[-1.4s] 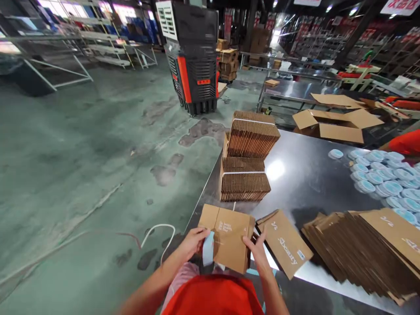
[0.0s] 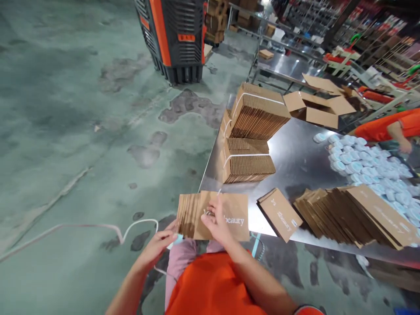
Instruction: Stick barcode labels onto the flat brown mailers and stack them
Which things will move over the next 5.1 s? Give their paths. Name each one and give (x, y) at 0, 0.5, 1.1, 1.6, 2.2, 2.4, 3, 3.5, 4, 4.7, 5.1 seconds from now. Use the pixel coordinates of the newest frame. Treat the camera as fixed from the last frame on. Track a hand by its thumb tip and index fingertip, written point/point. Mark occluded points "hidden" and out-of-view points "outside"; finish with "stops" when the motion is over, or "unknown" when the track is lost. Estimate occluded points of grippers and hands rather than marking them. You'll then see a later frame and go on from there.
blue label backing strip: (177, 240) (195, 227) (225, 245) (236, 234) (235, 234) (237, 235) (243, 244) (257, 246) (241, 239) (233, 236) (233, 235)
stack of flat brown mailers: (207, 216) (220, 214) (225, 215) stops
flat brown mailer: (224, 216) (237, 216) (239, 217) (239, 217) (239, 217) (241, 218) (291, 215) (298, 222) stops
white barcode label: hidden hidden (261, 210) (258, 211) (258, 210) (259, 210) (311, 224) (307, 228) stops
white barcode label: hidden hidden hidden hidden hidden hidden hidden (270, 243) (265, 214) (258, 212) (261, 212)
left hand: (179, 234)/(177, 241) (195, 218)/(194, 219) (227, 246)/(227, 244) (240, 231)/(234, 233) (239, 231)/(234, 235) (242, 232)/(237, 233) (248, 244)/(243, 242) (262, 242)/(254, 238) (245, 233)/(239, 238) (235, 228)/(230, 233) (235, 227)/(230, 233)
right hand: (201, 216)/(216, 195) (220, 216)/(230, 195) (264, 208)/(264, 214) (259, 209)/(261, 215) (265, 210)/(266, 208) (260, 213)/(261, 210) (311, 224)/(308, 224) (264, 240)/(260, 237) (262, 212)/(262, 216) (256, 209)/(255, 213) (257, 208)/(262, 209)

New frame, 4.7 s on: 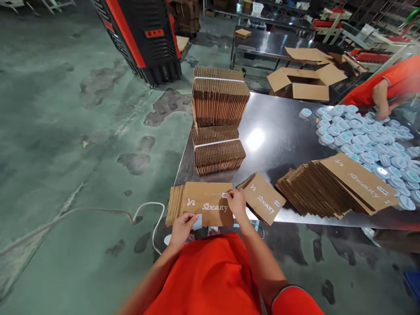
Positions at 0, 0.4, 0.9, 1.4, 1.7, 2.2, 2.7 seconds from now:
blue label backing strip: (198, 222) (198, 221) (193, 218) (192, 221) (205, 229) (204, 230) (202, 225)
flat brown mailer: (207, 204) (207, 204) (211, 205) (267, 195) (267, 200) stops
white barcode label: (225, 195) (226, 194) (226, 196) (285, 201) (281, 207) stops
white barcode label: hidden hidden hidden hidden hidden (204, 229) (227, 197)
left hand: (199, 214)/(197, 220) (199, 213)/(196, 220) (193, 208)/(188, 216) (193, 218)/(193, 215) (205, 222)/(208, 223) (208, 225)/(205, 221) (206, 218)/(203, 219)
right hand: (227, 193)/(227, 197) (226, 191)/(233, 191) (229, 192)/(233, 189) (281, 199)/(285, 198) (236, 207)/(234, 203) (208, 222)/(206, 223) (231, 194)/(228, 197)

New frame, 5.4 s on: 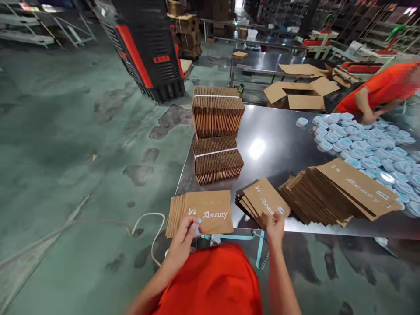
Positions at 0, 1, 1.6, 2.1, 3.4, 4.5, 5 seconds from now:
blue label backing strip: (197, 227) (199, 236) (200, 233) (201, 234) (202, 229) (195, 225) (200, 230)
flat brown mailer: (208, 212) (208, 212) (208, 212) (208, 212) (208, 212) (239, 199) (266, 202)
white barcode label: hidden hidden (200, 228) (210, 215) (223, 204) (259, 194) (279, 204)
left hand: (198, 223)/(197, 225) (204, 237)/(202, 232) (202, 232)/(197, 220) (201, 230)/(199, 229) (205, 225)/(202, 223) (195, 226)/(193, 224) (200, 230)/(202, 227)

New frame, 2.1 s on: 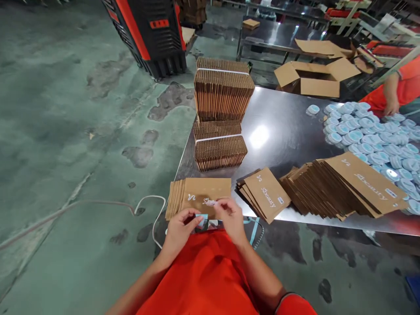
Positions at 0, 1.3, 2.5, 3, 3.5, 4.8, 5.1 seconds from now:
blue label backing strip: (202, 221) (202, 215) (196, 212) (201, 218) (197, 219) (205, 228) (199, 217)
flat brown mailer: (207, 198) (207, 198) (242, 189) (269, 193) stops
white barcode label: (211, 203) (224, 192) (263, 185) (282, 196) stops
white barcode label: hidden hidden hidden hidden (196, 217) (216, 202) (224, 192)
left hand: (202, 217)/(200, 216) (206, 212)/(203, 209) (196, 213)/(194, 211) (201, 218)/(204, 215) (198, 222)/(201, 211) (202, 222)/(199, 231) (201, 212)/(201, 214)
right hand: (217, 203)/(216, 205) (223, 189)/(226, 193) (262, 192)/(269, 185) (209, 216)/(208, 205) (202, 216)/(197, 219) (222, 201)/(219, 204) (227, 188)/(227, 193)

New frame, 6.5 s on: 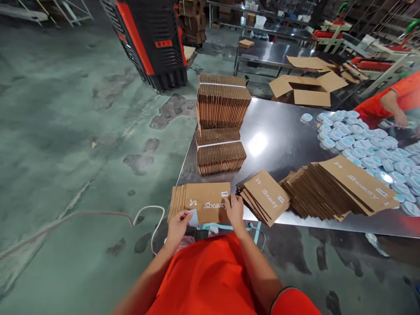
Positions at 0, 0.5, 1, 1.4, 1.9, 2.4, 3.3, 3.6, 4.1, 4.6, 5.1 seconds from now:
blue label backing strip: (193, 218) (199, 215) (204, 225) (204, 226) (205, 228) (198, 222) (197, 220) (198, 219) (203, 216) (207, 218) (206, 222)
flat brown mailer: (207, 203) (268, 190) (269, 194) (269, 194) (269, 194) (269, 194) (269, 194) (269, 194) hidden hidden hidden
flat brown mailer: hidden (207, 203) (207, 203) (207, 203) (207, 203) (207, 203) (209, 204) (207, 204) (270, 193) stops
white barcode label: (224, 194) (285, 195) (283, 198) (283, 198) (283, 198) (283, 198) (283, 198) (283, 198) hidden hidden hidden
white barcode label: hidden hidden hidden (203, 220) (223, 195) (222, 194) (225, 195) (223, 194) (285, 199) (284, 196) (284, 196)
left hand: (194, 212)/(193, 218) (197, 214)/(200, 211) (205, 223)/(210, 218) (203, 223)/(205, 223) (203, 219)/(202, 228) (197, 217)/(198, 221) (197, 211)/(196, 217) unknown
right hand: (228, 199)/(229, 196) (275, 198)/(286, 198) (209, 220)/(208, 216) (207, 223)/(207, 220) (225, 197)/(224, 200) (224, 193)/(223, 196) (230, 194)/(231, 193) (224, 201)/(226, 195) (281, 199)/(289, 199) (210, 215)/(210, 213) (209, 212)/(211, 209)

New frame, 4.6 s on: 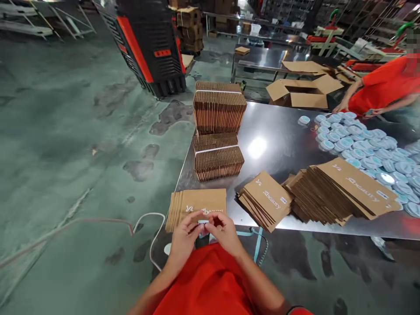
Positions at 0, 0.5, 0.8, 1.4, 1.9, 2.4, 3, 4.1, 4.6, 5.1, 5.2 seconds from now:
blue label backing strip: (203, 226) (203, 230) (205, 231) (201, 225) (201, 225) (194, 222) (198, 222) (203, 227) (197, 224) stops
flat brown mailer: (203, 208) (203, 208) (203, 208) (203, 208) (203, 208) (203, 209) (269, 195) stops
white barcode label: (203, 221) (203, 220) (207, 215) (220, 200) (220, 200) (220, 201) (286, 202) stops
right hand: (206, 223)/(206, 220) (205, 220)/(207, 216) (213, 212)/(213, 216) (222, 198)/(222, 203) (220, 199)/(224, 202) (224, 203)/(226, 201) (280, 201)/(289, 202) (220, 204)/(220, 207) (221, 200)/(220, 204) (219, 200)/(222, 202) (218, 200)/(224, 200)

